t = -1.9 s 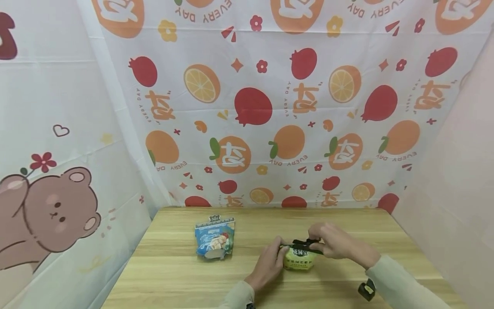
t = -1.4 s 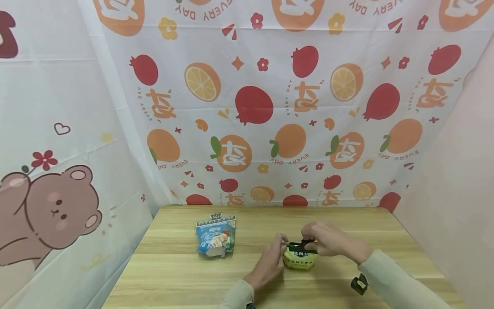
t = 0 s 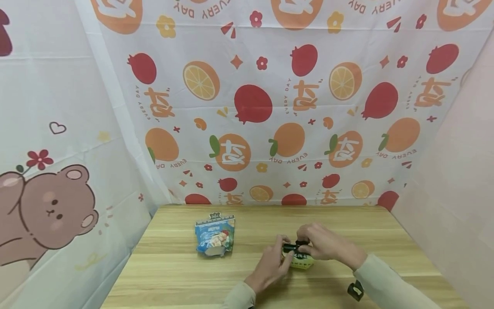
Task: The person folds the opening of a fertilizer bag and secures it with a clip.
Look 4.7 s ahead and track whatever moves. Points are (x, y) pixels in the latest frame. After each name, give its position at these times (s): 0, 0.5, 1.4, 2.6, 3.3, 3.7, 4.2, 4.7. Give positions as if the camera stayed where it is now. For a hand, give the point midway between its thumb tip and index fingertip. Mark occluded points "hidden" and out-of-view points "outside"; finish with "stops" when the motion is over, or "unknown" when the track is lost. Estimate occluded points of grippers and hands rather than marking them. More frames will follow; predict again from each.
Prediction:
yellow fertilizer bag: (301, 259) (301, 260) (298, 259) (299, 255) (299, 251) (298, 248) (297, 244) (296, 243)
black bag clip: (296, 246) (297, 246) (300, 247) (299, 241) (299, 234) (298, 231) (296, 226) (296, 226)
right hand: (288, 251) (285, 252) (292, 255) (292, 249) (291, 241) (293, 235) (295, 234) (289, 246)

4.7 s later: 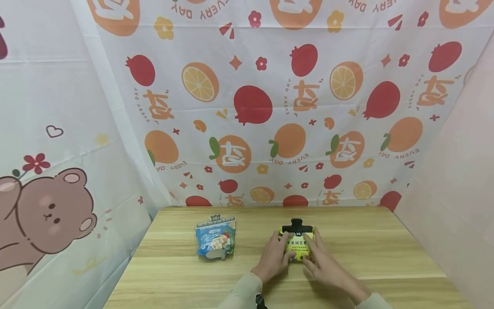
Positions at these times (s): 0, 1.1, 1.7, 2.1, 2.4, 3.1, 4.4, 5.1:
yellow fertilizer bag: (298, 245) (300, 243) (304, 242) (307, 242) (309, 241) stops
black bag clip: (297, 227) (298, 226) (302, 226) (305, 227) (307, 225) stops
left hand: (282, 245) (284, 241) (289, 240) (293, 238) stops
right hand: (291, 248) (290, 259) (296, 255) (299, 253) (302, 251) (305, 248) stops

